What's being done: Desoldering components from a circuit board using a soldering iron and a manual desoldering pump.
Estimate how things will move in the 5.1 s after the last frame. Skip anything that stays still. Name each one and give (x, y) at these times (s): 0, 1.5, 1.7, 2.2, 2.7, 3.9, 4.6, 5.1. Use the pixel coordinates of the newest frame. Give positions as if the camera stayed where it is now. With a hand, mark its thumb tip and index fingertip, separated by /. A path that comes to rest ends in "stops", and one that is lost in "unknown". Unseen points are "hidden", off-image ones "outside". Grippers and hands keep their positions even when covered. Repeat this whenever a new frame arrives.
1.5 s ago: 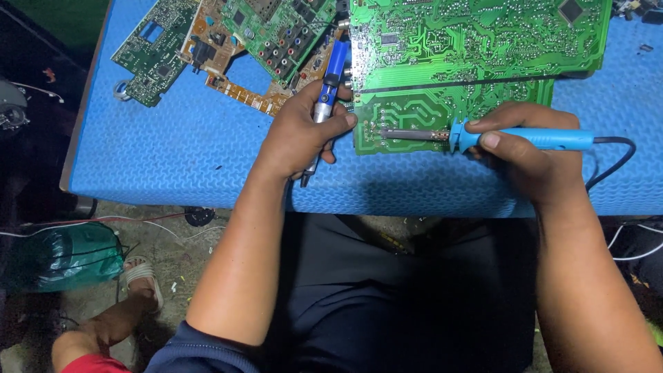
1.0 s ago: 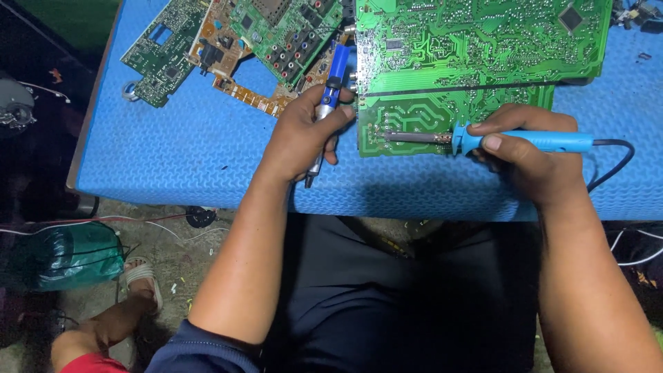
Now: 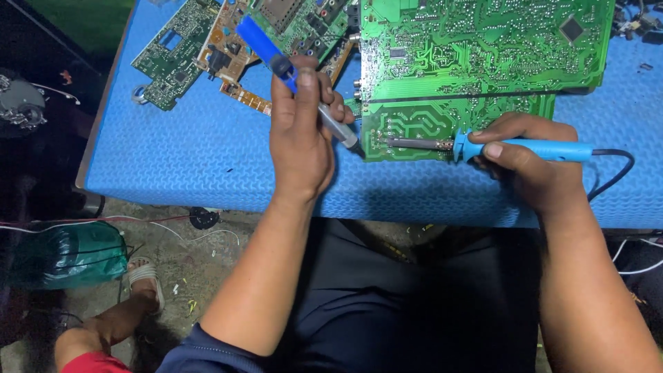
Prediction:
blue soldering iron: (487, 148) (486, 150) (485, 149) (489, 149) (502, 149) (502, 156) (491, 152) (490, 150)
blue and silver desoldering pump: (298, 85) (369, 121) (340, 106) (346, 111) (331, 114) (334, 114) (321, 105) (301, 87)
left hand: (306, 76)/(315, 66) (394, 122)/(386, 108) (363, 108)/(360, 97) (367, 122)/(353, 106) (357, 128)/(349, 110) (354, 128)/(347, 114) (332, 90)/(341, 89) (284, 70)/(307, 52)
right hand: (489, 151)/(481, 137) (485, 154)/(476, 139) (485, 152)/(476, 137) (492, 149)/(481, 137) (519, 147)/(505, 136) (516, 159)/(505, 146) (497, 151)/(488, 141) (489, 153)/(481, 140)

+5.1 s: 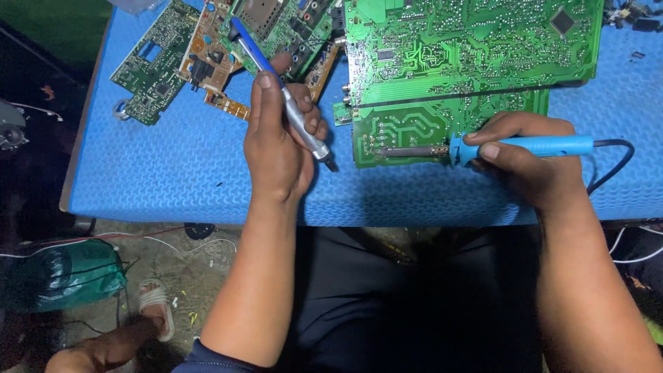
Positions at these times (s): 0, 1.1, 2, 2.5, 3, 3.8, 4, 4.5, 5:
blue and silver desoldering pump: (285, 95) (296, 102) (285, 108) (277, 123) (261, 127) (273, 116) (271, 116) (326, 137) (326, 137)
left hand: (265, 79)/(289, 59) (296, 102)/(288, 78) (286, 104)/(278, 85) (204, 95)/(287, 132) (229, 105)/(248, 100) (279, 107)/(266, 80) (273, 107)/(258, 80) (353, 143)/(343, 118) (359, 144)/(347, 127)

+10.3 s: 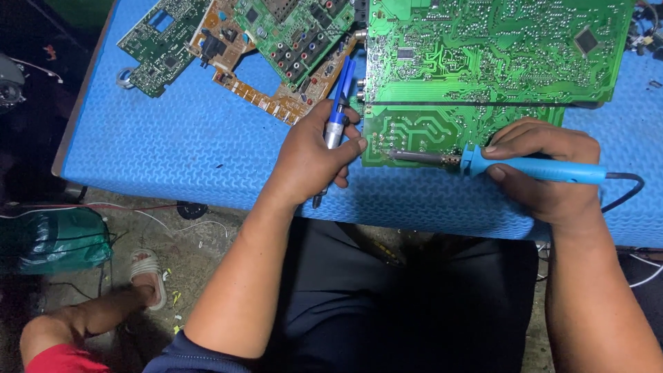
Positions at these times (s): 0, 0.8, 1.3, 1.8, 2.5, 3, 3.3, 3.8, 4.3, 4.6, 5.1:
blue and silver desoldering pump: (335, 131) (334, 131) (334, 130) (333, 131) (334, 131) (335, 131) (331, 131) (294, 90) (317, 97) (327, 103) (343, 141)
left hand: (364, 140)/(356, 121) (364, 141)/(356, 121) (364, 140)/(356, 121) (364, 140)/(356, 121) (364, 141)/(356, 121) (364, 140)/(357, 120) (354, 124)/(358, 116) (313, 79)/(319, 87) (335, 88)/(337, 91) (347, 97)/(351, 100) (363, 127)/(369, 145)

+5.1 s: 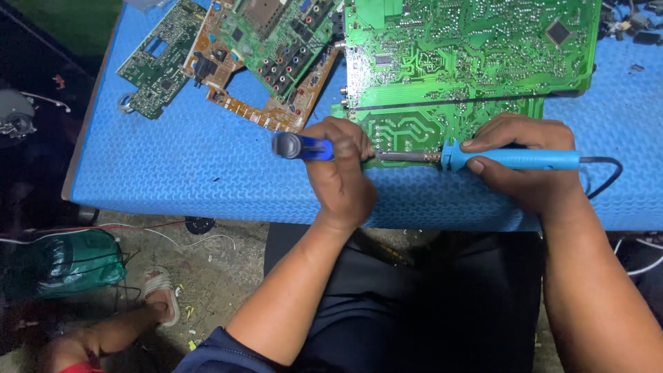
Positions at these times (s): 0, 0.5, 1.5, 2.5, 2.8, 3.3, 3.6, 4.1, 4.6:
blue soldering iron: (474, 157) (475, 156) (519, 119) (485, 146) (482, 146) (475, 153) (469, 154) stops
blue and silver desoldering pump: (324, 149) (301, 108) (321, 113) (321, 119) stops
left hand: (341, 135)/(350, 151) (336, 116)/(319, 114) (350, 125)/(339, 115) (345, 132)/(336, 125) stops
right hand: (468, 159)/(470, 150) (472, 159)/(474, 145) (546, 122)/(532, 105) (487, 149)/(491, 132) (486, 149)/(489, 133) (474, 157)/(478, 142) (467, 158)/(470, 144) (468, 156)/(470, 143) (461, 159)/(466, 142)

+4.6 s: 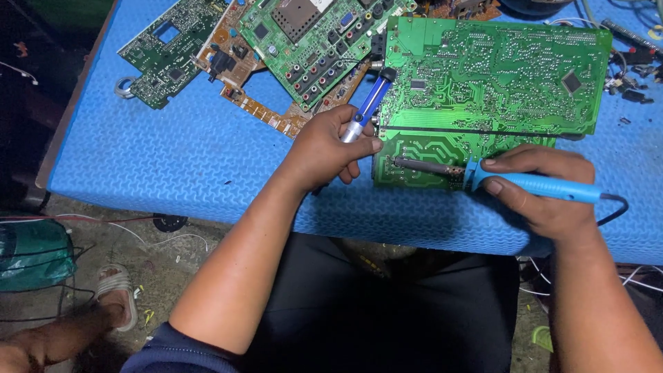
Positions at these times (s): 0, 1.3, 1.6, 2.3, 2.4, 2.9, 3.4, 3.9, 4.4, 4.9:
blue soldering iron: (493, 178) (528, 84) (549, 73) (613, 40) (624, 34) (505, 70) (482, 86) (477, 89) stops
right hand: (487, 183)/(492, 167) (527, 89)/(520, 65) outside unknown

